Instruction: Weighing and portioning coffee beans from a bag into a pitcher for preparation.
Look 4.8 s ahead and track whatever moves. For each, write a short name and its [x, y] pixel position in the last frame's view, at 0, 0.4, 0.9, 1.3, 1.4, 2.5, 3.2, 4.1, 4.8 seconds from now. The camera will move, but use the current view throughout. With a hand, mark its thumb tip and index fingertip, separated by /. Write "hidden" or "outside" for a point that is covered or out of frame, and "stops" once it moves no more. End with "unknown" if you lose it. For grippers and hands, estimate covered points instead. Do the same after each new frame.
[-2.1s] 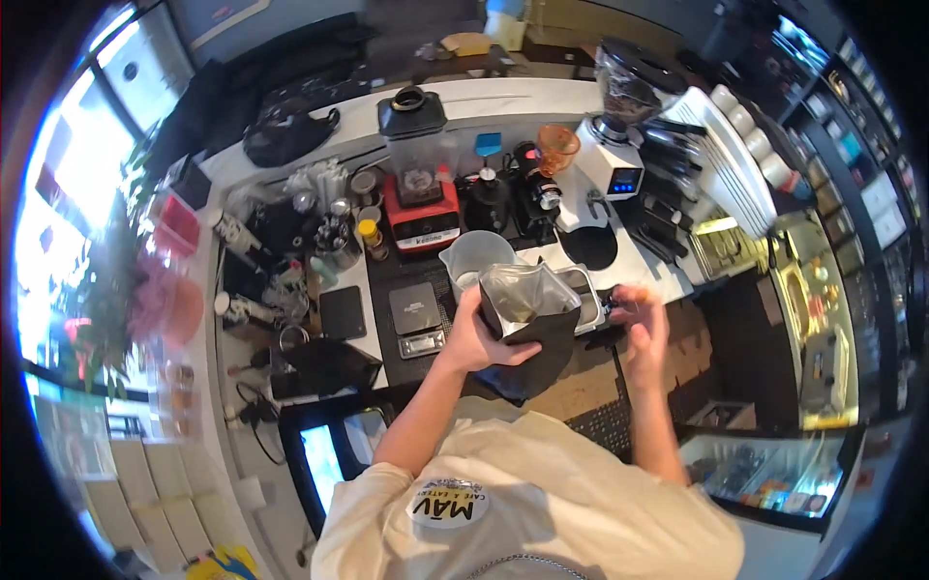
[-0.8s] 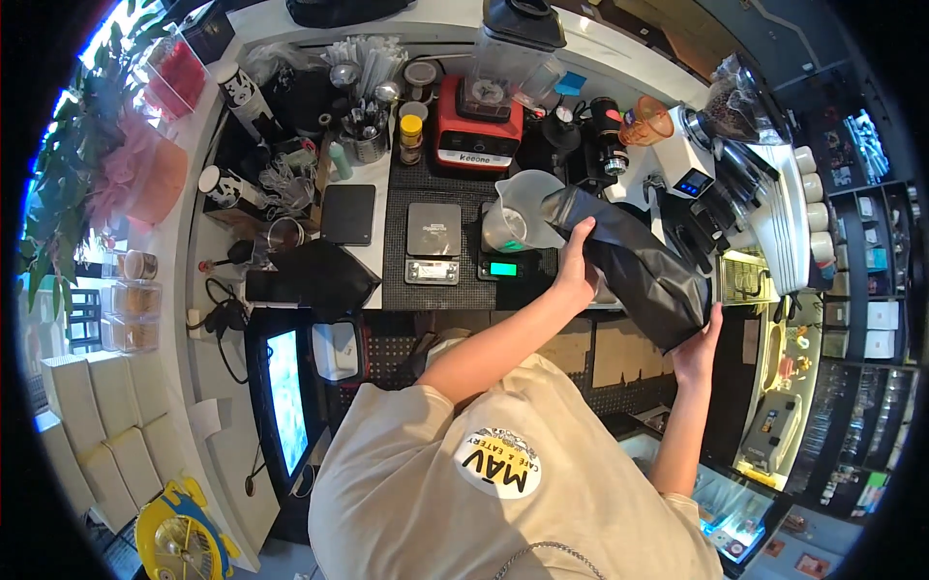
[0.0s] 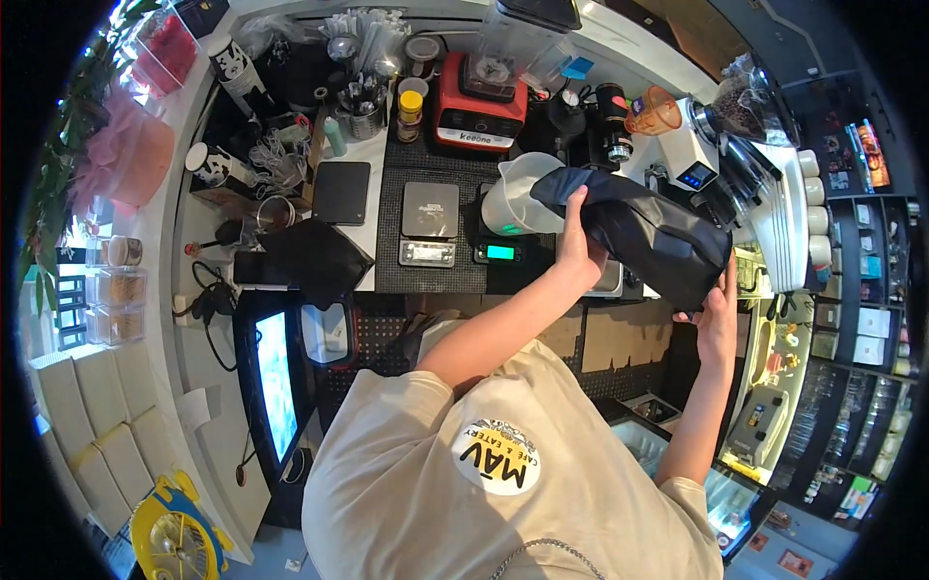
black foil-lined pouch: [643, 235] [642, 230] [636, 221] [634, 215] [635, 213] [628, 197] [625, 191] [627, 189] [630, 252]
left hand: [578, 186]/[603, 193] [577, 186]/[597, 193] [563, 185]/[590, 192] [562, 185]/[589, 189] [561, 185]/[589, 189] [542, 185]/[587, 182] [533, 185]/[593, 183] [533, 183]/[594, 185] [559, 191]/[603, 205]
right hand: [715, 286]/[726, 249] [709, 283]/[734, 238] [689, 275]/[735, 220] [686, 265]/[737, 210] [685, 263]/[737, 207] [679, 232]/[731, 167] [677, 222]/[729, 153] [674, 226]/[733, 156] [664, 328]/[713, 274]

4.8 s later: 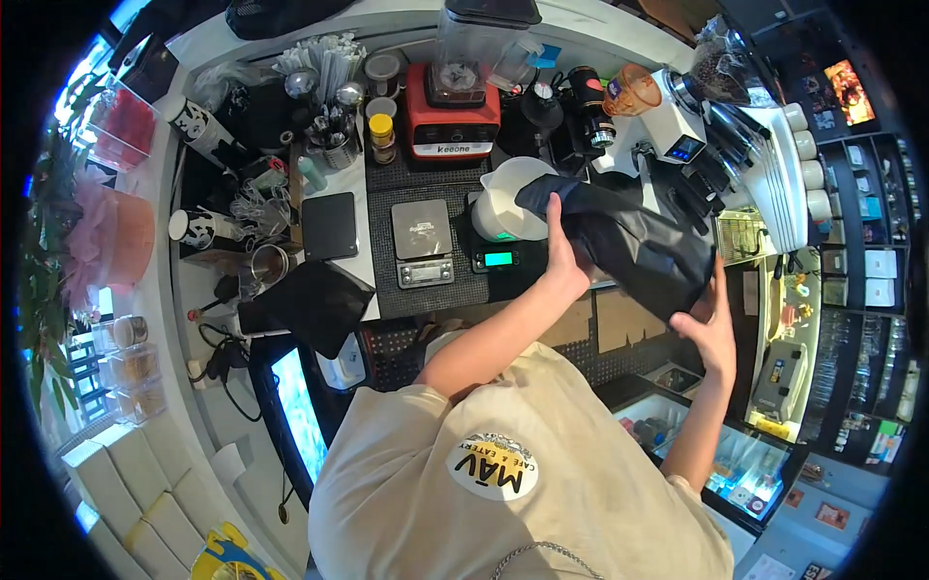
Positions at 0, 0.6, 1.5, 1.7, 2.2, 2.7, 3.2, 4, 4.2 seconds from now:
black foil-lined pouch: [627, 244] [637, 299] [411, 450] [405, 469] [427, 437] [396, 367] [361, 357] [358, 343] [372, 324]
white swing lid of trash bin: [343, 364] [343, 364] [343, 364] [343, 364] [343, 364] [343, 364] [343, 364] [343, 364] [351, 346]
left hand: [545, 193]/[592, 197] [653, 338]/[630, 259] [437, 443]/[381, 449] [425, 460]/[369, 477] [459, 423]/[402, 431] [426, 381]/[376, 369] [385, 393]/[373, 398] [374, 358]/[353, 359] [361, 358]/[349, 359]
right hand: [671, 318]/[714, 252] [626, 377]/[650, 312] [543, 176]/[527, 157] [526, 176]/[506, 154] [545, 336]/[536, 290] [404, 378]/[401, 359] [382, 362]/[370, 340] [363, 352]/[364, 345] [350, 352]/[350, 337]

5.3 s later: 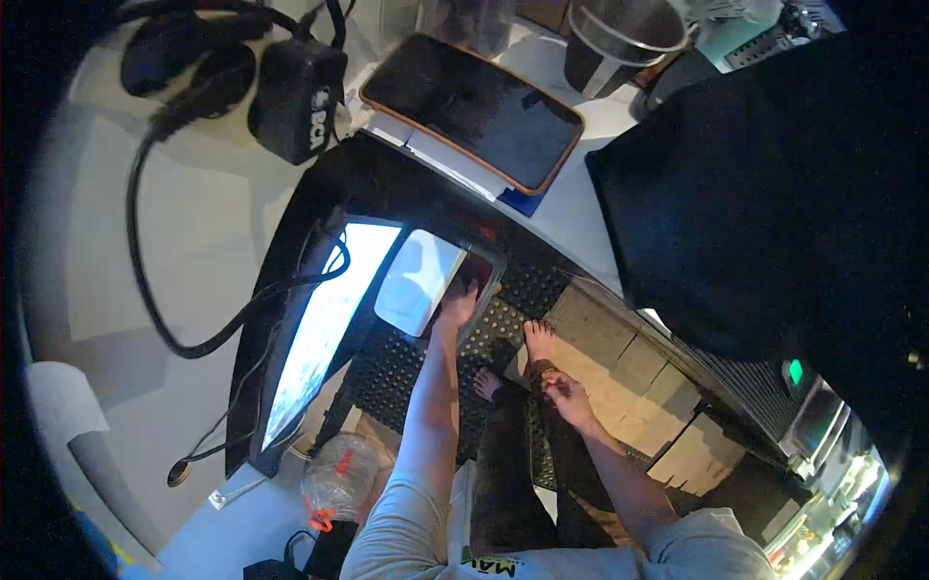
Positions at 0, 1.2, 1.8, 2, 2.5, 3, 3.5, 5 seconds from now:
black foil-lined pouch: [748, 203] [748, 203] [748, 203] [721, 176] [673, 182] [673, 208] [683, 239] hidden
white swing lid of trash bin: [420, 281] [457, 296] stops
left hand: [475, 289]/[465, 278] [489, 444]/[475, 418] [775, 136]/[710, 182] [751, 135]/[719, 190] [744, 185]/[741, 202] [741, 206]/[693, 242] [708, 186]/[649, 223] unknown
right hand: [545, 385]/[543, 377] [746, 393]/[776, 369] [777, 456]/[785, 418] [846, 438]/[846, 364] [835, 272]/[781, 197] [822, 290]/[801, 269] [860, 280]/[822, 301] unknown

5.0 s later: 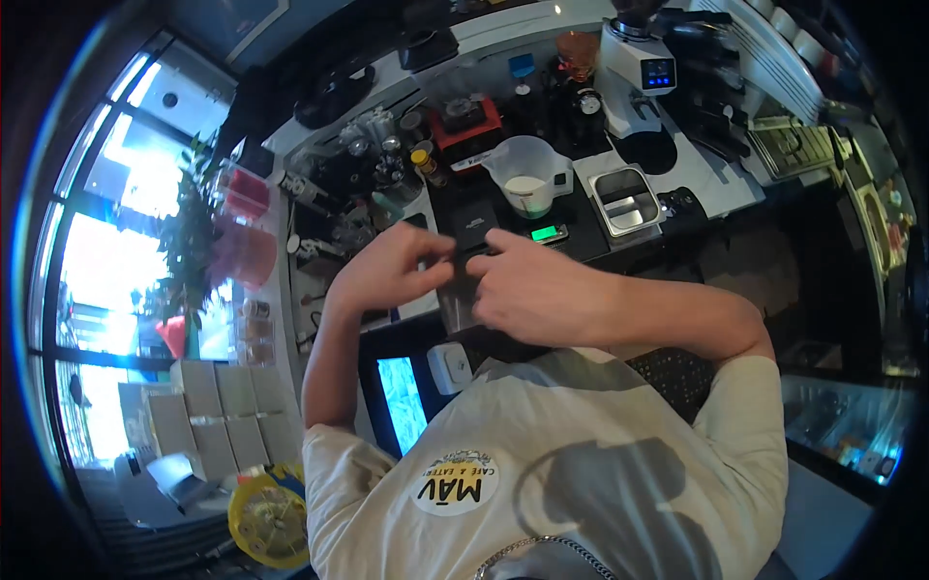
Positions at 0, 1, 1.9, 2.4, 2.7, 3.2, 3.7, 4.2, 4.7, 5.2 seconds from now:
black foil-lined pouch: [462, 290] [625, 309] [627, 231] [631, 208] [629, 195] [621, 179] [614, 171] [616, 171] [619, 166] [621, 162]
left hand: [449, 275]/[432, 271] [605, 358]/[646, 282] [614, 211]/[610, 191] [592, 173]/[597, 167] [582, 163]/[595, 161] [565, 157]/[598, 152] [547, 150]/[582, 142] [546, 152]/[583, 143] [551, 154]/[590, 143] [552, 155]/[592, 139]
right hand: [504, 323]/[516, 321] [633, 292]/[641, 273] [693, 257]/[654, 244] [691, 241]/[668, 238] [696, 225]/[674, 222] [687, 172]/[671, 186] [683, 151]/[669, 172] [685, 147]/[673, 166] [684, 139]/[676, 161] [688, 137]/[681, 156]

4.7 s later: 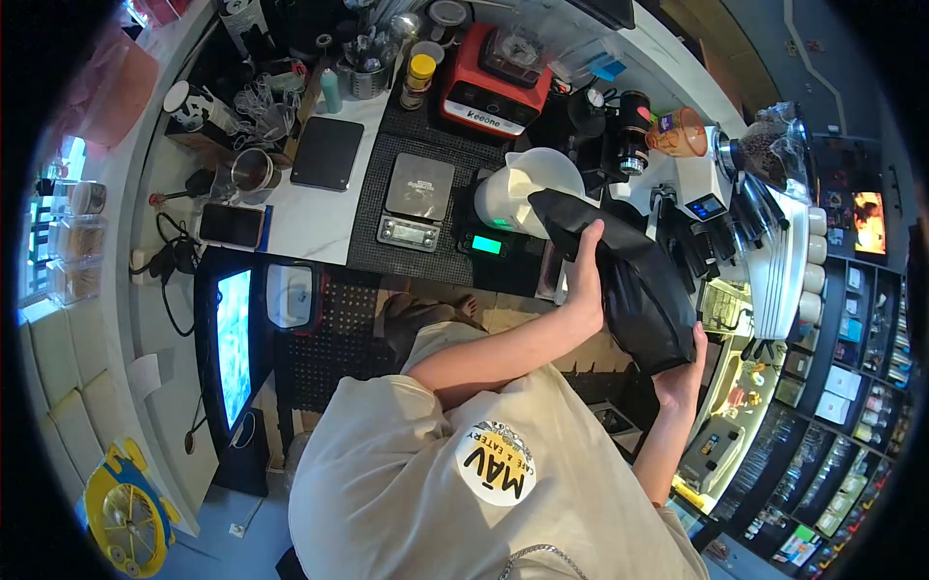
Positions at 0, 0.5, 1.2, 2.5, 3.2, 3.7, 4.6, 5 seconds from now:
right hand: [703, 322]/[671, 308] [707, 324]/[678, 309] [707, 325]/[680, 310] [705, 329]/[684, 314] [707, 333]/[685, 317] [706, 336]/[686, 320] [717, 324]/[701, 312] [717, 323]/[699, 312]

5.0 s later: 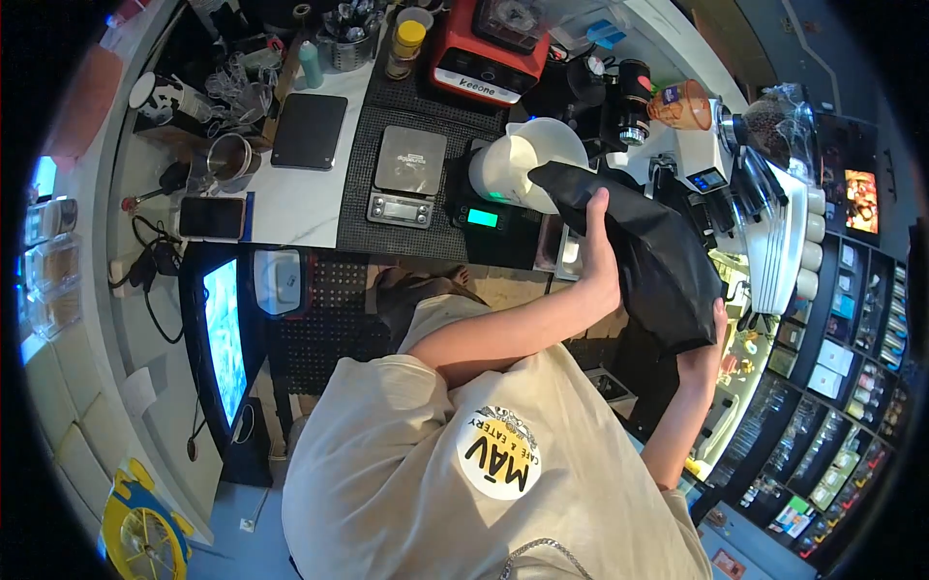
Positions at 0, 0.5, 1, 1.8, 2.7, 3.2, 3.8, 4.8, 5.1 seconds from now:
black foil-lined pouch: [652, 254] [649, 256] [644, 259] [652, 252] [620, 255] [645, 248] [584, 281] [288, 222] [288, 231]
left hand: [596, 189]/[646, 205] [600, 193]/[644, 211] [602, 196]/[638, 211] [589, 186]/[653, 205] [642, 227]/[619, 207] [661, 298]/[640, 213] [579, 336]/[569, 237] [346, 231]/[250, 206] [248, 220]/[246, 217]
right hand: [721, 299]/[701, 286] [716, 307]/[694, 291] [708, 317]/[686, 296] [716, 308]/[701, 293] [659, 316]/[634, 293] [625, 301]/[585, 278] [570, 290]/[568, 265] [326, 223]/[313, 202] [348, 216]/[344, 196]

